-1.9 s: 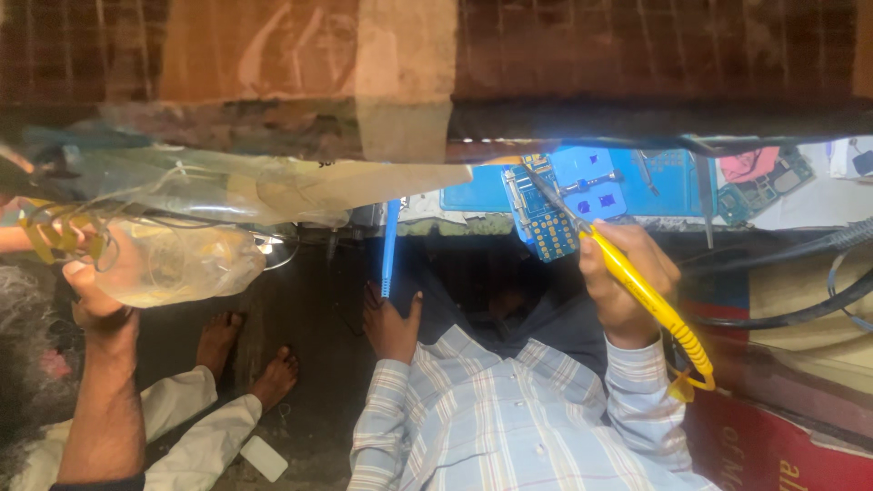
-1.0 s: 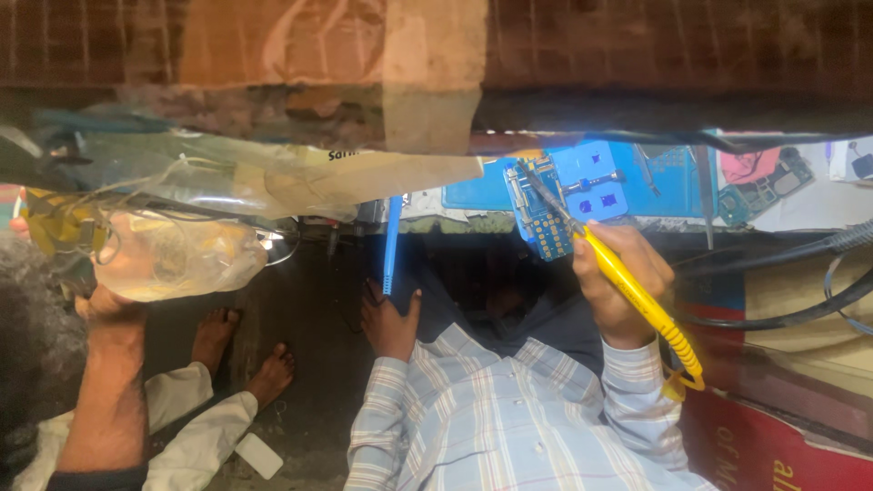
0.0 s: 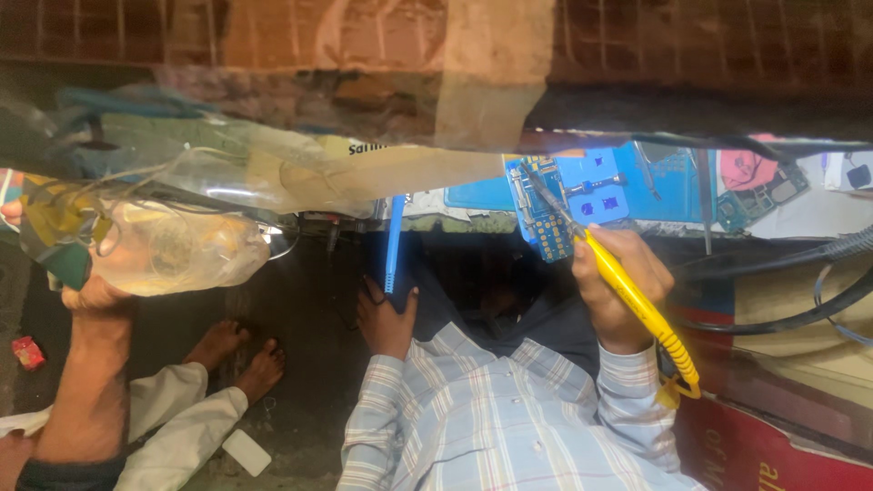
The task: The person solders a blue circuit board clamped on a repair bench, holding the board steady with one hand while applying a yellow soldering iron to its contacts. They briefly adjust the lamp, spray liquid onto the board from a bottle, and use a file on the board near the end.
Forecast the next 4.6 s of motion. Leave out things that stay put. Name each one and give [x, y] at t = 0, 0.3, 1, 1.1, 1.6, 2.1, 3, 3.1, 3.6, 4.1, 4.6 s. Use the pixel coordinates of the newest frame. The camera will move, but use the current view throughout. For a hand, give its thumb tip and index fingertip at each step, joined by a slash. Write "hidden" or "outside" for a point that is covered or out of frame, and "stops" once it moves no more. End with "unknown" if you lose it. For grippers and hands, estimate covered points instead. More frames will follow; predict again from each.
yellow soldering iron: [618, 278] [621, 276] [634, 267] [632, 264] [626, 281] [629, 270] [624, 273] [623, 270] [601, 263] [600, 266] [595, 283]
left hand: [420, 282]/[361, 264] [418, 283]/[361, 265] [420, 280]/[363, 264] [420, 279]/[364, 262] [420, 279]/[364, 262] [421, 280]/[363, 263] [421, 281]/[365, 264] [421, 279]/[365, 262] [419, 267]/[361, 250] stops
right hand: [578, 243]/[594, 231] [576, 233]/[588, 226] [596, 230]/[610, 218] [591, 228]/[604, 218] [593, 247]/[610, 232] [596, 236]/[607, 223] [589, 235]/[603, 223] [588, 235]/[602, 223] [568, 230]/[579, 217] [562, 234]/[571, 218] [564, 261]/[574, 243]

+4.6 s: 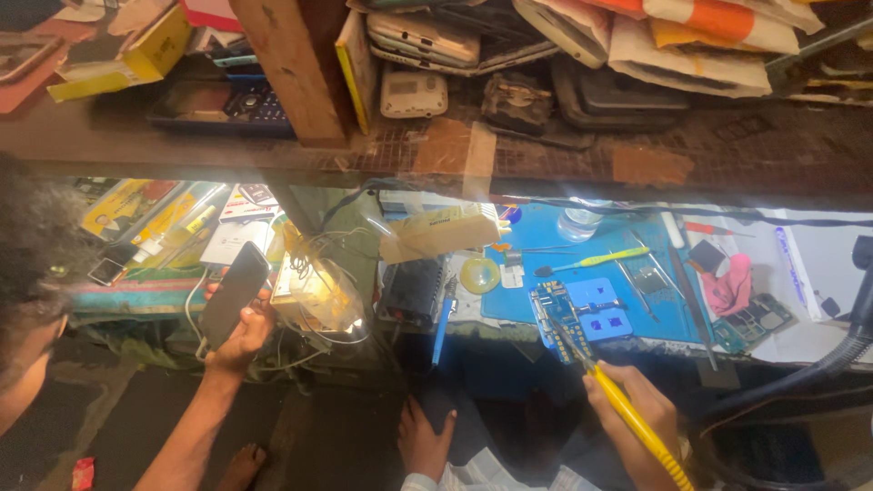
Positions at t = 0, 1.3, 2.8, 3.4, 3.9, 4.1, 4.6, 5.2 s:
yellow soldering iron: [623, 406] [647, 463] [654, 462] [655, 445] [654, 441] [658, 447] [658, 443] [663, 433]
left hand: [460, 400]/[406, 381] [442, 431]/[394, 408] [446, 431]/[402, 412] stops
right hand: [591, 383]/[598, 366] [615, 431]/[631, 414] [622, 433]/[641, 416] [620, 415]/[635, 401] [619, 409]/[637, 397] [620, 409]/[636, 397] [617, 406]/[633, 394] [618, 397]/[634, 386]

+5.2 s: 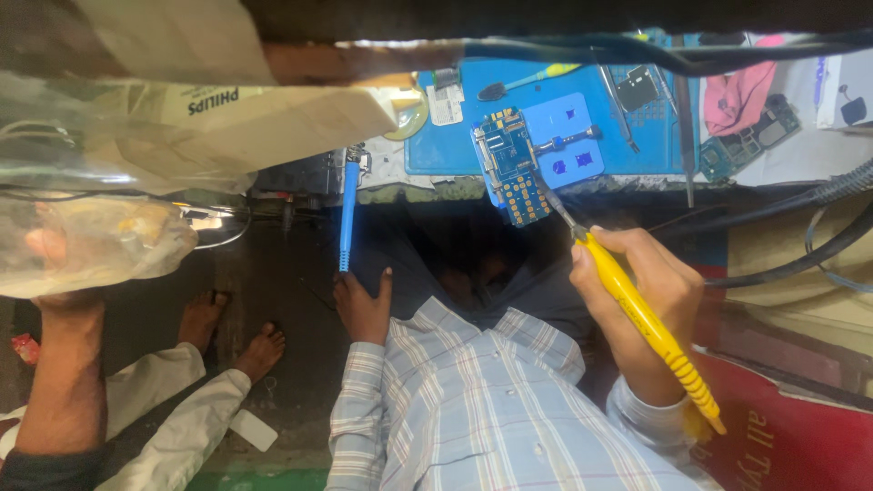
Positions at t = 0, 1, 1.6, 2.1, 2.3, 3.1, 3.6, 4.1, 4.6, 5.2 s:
yellow soldering iron: [621, 288] [621, 273] [623, 271] [633, 270] [629, 258] [643, 252] [638, 258] [639, 262] [624, 282] [628, 268]
right hand: [576, 252]/[595, 237] [576, 240]/[593, 228] [576, 238]/[594, 227] [581, 232]/[597, 223] [578, 225]/[595, 216] [591, 222]/[605, 214] [584, 228]/[600, 215] [584, 223]/[601, 217] [577, 243]/[595, 230] [580, 235]/[597, 222]

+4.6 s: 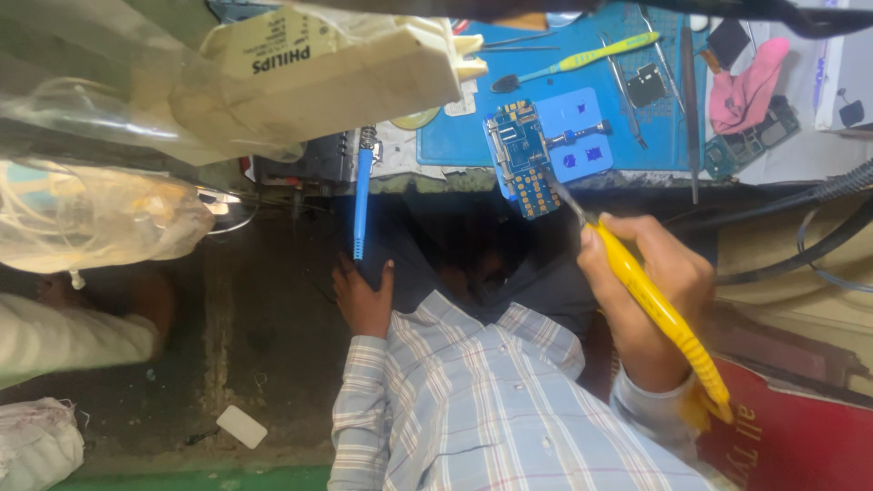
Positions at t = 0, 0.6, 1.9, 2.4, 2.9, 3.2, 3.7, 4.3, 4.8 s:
yellow soldering iron: [632, 276] [635, 262] [641, 269] [637, 265] [637, 251] [643, 254] [640, 251] [638, 251] [644, 260]

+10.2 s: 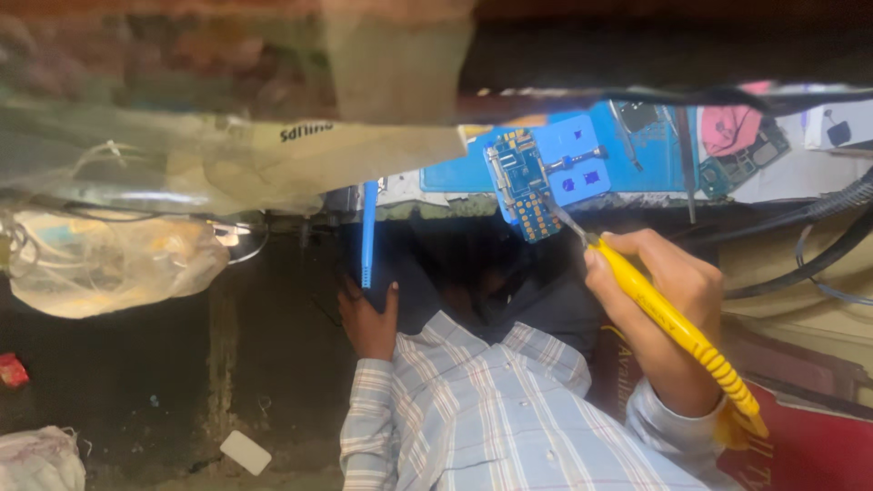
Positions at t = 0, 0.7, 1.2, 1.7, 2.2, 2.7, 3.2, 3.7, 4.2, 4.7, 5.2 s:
yellow soldering iron: [637, 289] [646, 281] [637, 268] [638, 318] [666, 301] [614, 303] [623, 287] [647, 299] [635, 313] [668, 322] [676, 323]
left hand: [397, 277]/[340, 264] [399, 278]/[342, 264] [400, 276]/[344, 263] [397, 270]/[343, 257] [390, 272]/[333, 258] [382, 273]/[329, 257] stops
right hand: [589, 252]/[604, 240] [598, 249]/[609, 239] [595, 247]/[609, 230] [615, 306]/[642, 287] [685, 291]/[665, 293] [626, 276]/[618, 280] [634, 273]/[623, 275] [661, 294]/[648, 282] [623, 298]/[635, 272] [657, 292]/[668, 270] [676, 298]/[678, 276]

